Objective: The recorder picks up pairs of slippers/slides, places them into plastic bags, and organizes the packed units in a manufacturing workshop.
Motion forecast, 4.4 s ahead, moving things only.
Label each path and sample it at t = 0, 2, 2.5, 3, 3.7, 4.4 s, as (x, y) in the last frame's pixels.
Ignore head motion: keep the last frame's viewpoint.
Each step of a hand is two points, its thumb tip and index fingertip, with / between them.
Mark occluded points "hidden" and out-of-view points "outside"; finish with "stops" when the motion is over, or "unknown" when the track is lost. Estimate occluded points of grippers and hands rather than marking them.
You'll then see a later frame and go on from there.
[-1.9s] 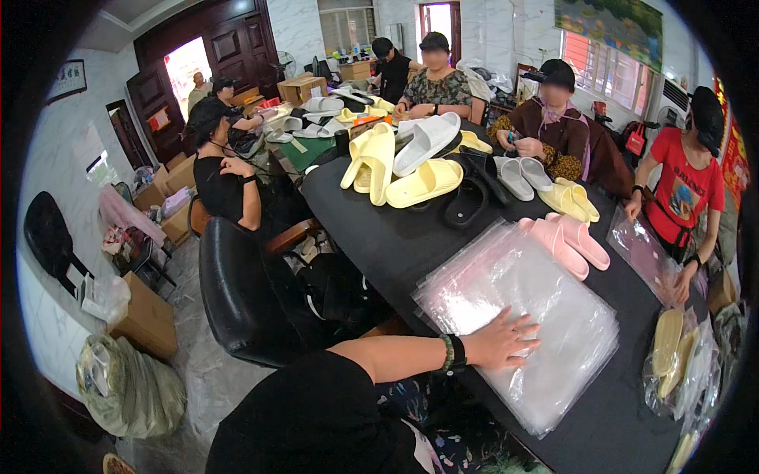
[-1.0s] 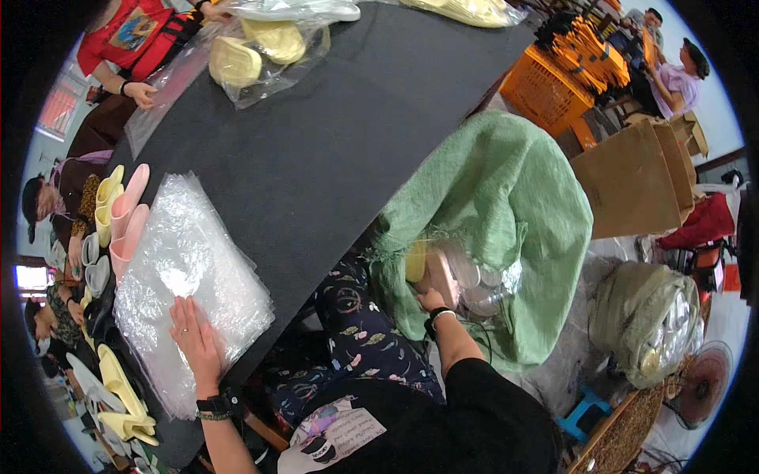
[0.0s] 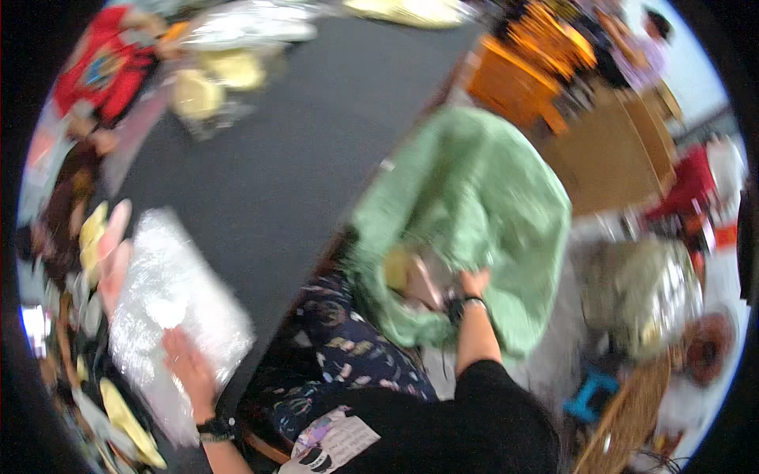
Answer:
pair of white slides: hidden hidden hidden (88, 294) (195, 292) (195, 292)
clear plastic bag: hidden hidden hidden (111, 222) (164, 326) (160, 326)
left hand: (193, 353)/(177, 329) (232, 306)/(212, 287) (233, 296)/(212, 279) (234, 306)/(214, 284) (237, 318)/(215, 298) (239, 318)/(216, 301)

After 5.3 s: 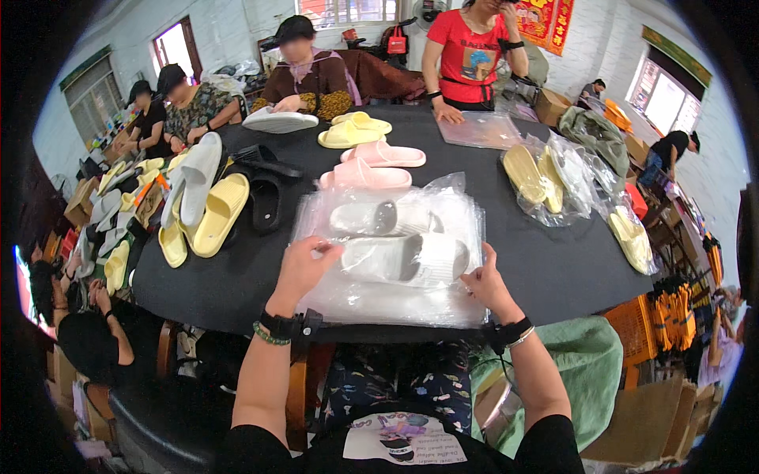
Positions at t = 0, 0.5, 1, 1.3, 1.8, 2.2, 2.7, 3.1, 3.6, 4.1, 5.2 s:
pair of white slides: (397, 241) (397, 241) (397, 241) (397, 241) (397, 241) (397, 241) (397, 241) (397, 241) (399, 249) (374, 239) (315, 235)
clear plastic bag: (389, 235) (392, 236) (388, 236) (384, 243) (386, 244) (393, 246) (381, 248) (384, 246) (392, 246) (392, 252) (386, 249)
left hand: (336, 248)/(329, 249) (306, 203)/(320, 220) (314, 199)/(320, 205) (313, 201)/(292, 179) (457, 330)/(465, 297) (461, 337)/(471, 303) (302, 233)/(304, 217) (343, 240)/(360, 211) (383, 254)/(387, 224) (371, 243)/(370, 229) (323, 233)/(320, 218)
right hand: (463, 276)/(486, 244) (476, 203)/(480, 212) (455, 194)/(454, 199) (461, 189)/(463, 196) (453, 192)/(454, 200) (466, 196)/(472, 187) (466, 288)/(457, 218) (461, 297)/(465, 224) (463, 287)/(483, 229) (467, 290)/(477, 236) (437, 311)/(437, 246)

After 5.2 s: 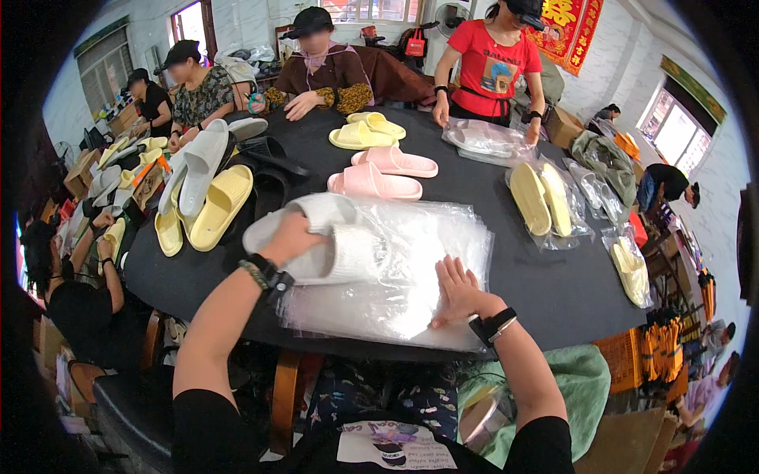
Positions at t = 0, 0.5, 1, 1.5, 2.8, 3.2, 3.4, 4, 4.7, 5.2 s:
pair of white slides: (318, 239) (294, 180) (374, 252) (344, 252) (296, 259) (365, 237) (419, 249) (361, 235) (246, 196) (174, 169)
left hand: (328, 240)/(326, 224) (294, 185)/(276, 180) (387, 242)/(370, 242) (352, 237)/(333, 245) (300, 247)/(284, 253) (374, 227)/(352, 231) (434, 241)/(417, 238) (363, 226)/(344, 231) (257, 186)/(232, 200) (221, 171)/(199, 161)
right hand: (436, 329)/(443, 263) (433, 327)/(439, 258) (437, 302)/(455, 247) (431, 303)/(454, 252) (427, 341)/(448, 297) (427, 338)/(449, 294) (426, 340)/(446, 295) (425, 341)/(446, 297) (430, 341)/(451, 297) (432, 341)/(456, 299)

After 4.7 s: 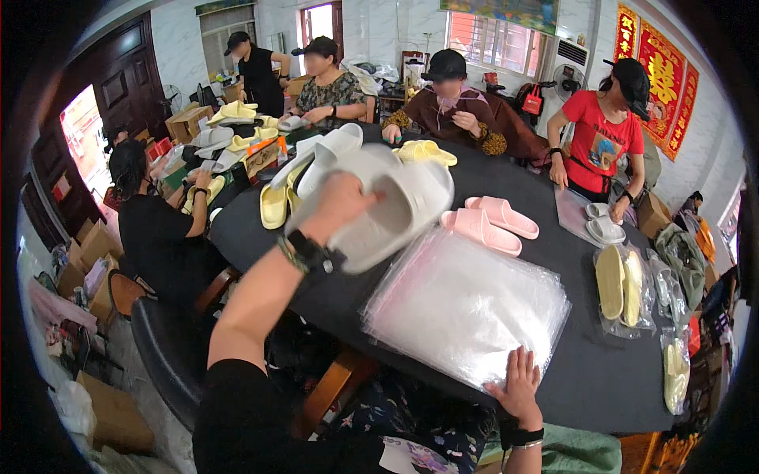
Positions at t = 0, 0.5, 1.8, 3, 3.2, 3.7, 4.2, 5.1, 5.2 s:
pair of white slides: (377, 204) (302, 153) (282, 214) stops
pair of pink slides: hidden hidden hidden (476, 472) (476, 472) (482, 468) (474, 473) outside outside
clear plastic bag: hidden hidden hidden (478, 472) (478, 472) (487, 465) (483, 468) outside outside
left hand: (386, 198)/(357, 201) (346, 172)/(325, 155) (469, 335)/(484, 311) (460, 316)/(475, 297) (460, 315)/(476, 297) (455, 318)/(467, 294) (459, 327)/(472, 302) (477, 330)/(484, 312) (474, 331)/(481, 312)
right hand: (485, 387)/(518, 353) (487, 387)/(521, 357) (473, 379)/(506, 346) outside outside (480, 461)/(494, 469) (473, 473)/outside outside outside

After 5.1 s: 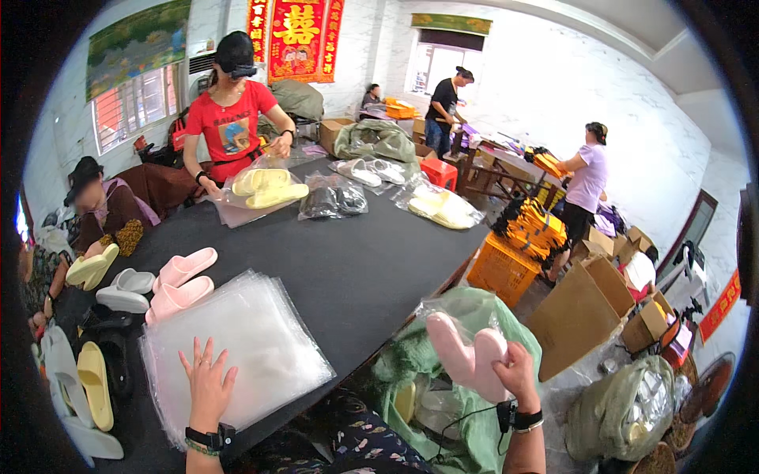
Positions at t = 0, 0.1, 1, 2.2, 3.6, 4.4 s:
pair of pink slides: (468, 355) (470, 350) (217, 321) (221, 359) stops
clear plastic bag: (465, 341) (463, 332) (206, 333) (224, 363) (229, 362) (223, 364)
left hand: (234, 375)/(225, 357) (231, 378)/(221, 361) (213, 409)/(202, 394) (198, 397)/(169, 378) (173, 390)/(154, 370) (326, 376)/(323, 360)
right hand: (496, 364)/(503, 354) (497, 354)/(508, 348) (239, 376)/(213, 361) (268, 295)/(265, 275) (259, 278)/(259, 289) (259, 274)/(261, 283)

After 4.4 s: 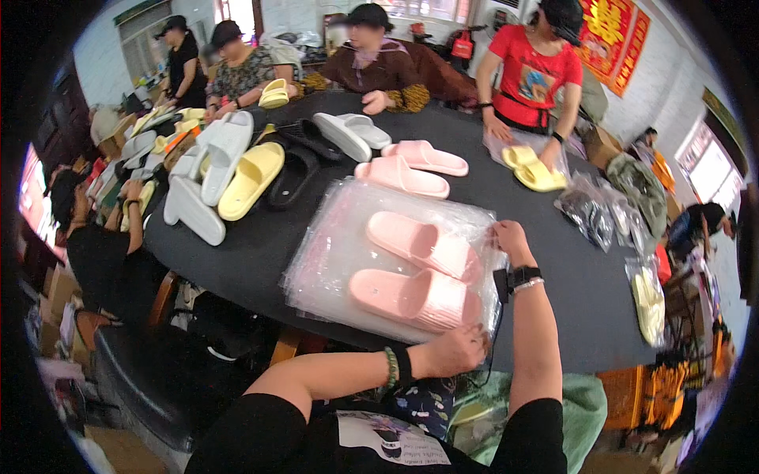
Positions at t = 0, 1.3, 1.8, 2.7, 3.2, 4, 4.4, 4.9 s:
pair of pink slides: (419, 273) (419, 273) (419, 273) (365, 243) (271, 196) (429, 247) (370, 214) (336, 209)
left hand: (474, 357)/(486, 343) (343, 274)/(354, 267) (377, 274)/(408, 249) (362, 244)/(370, 225) (263, 194)/(248, 203) (437, 239)/(427, 230) (371, 206)/(353, 210) (337, 200)/(329, 206)
right hand: (495, 223)/(490, 231) (480, 332)/(496, 260) (470, 336)/(482, 265) (466, 340)/(479, 270) (461, 330)/(481, 266) (413, 337)/(446, 305) (416, 337)/(447, 306) (419, 335)/(450, 304)

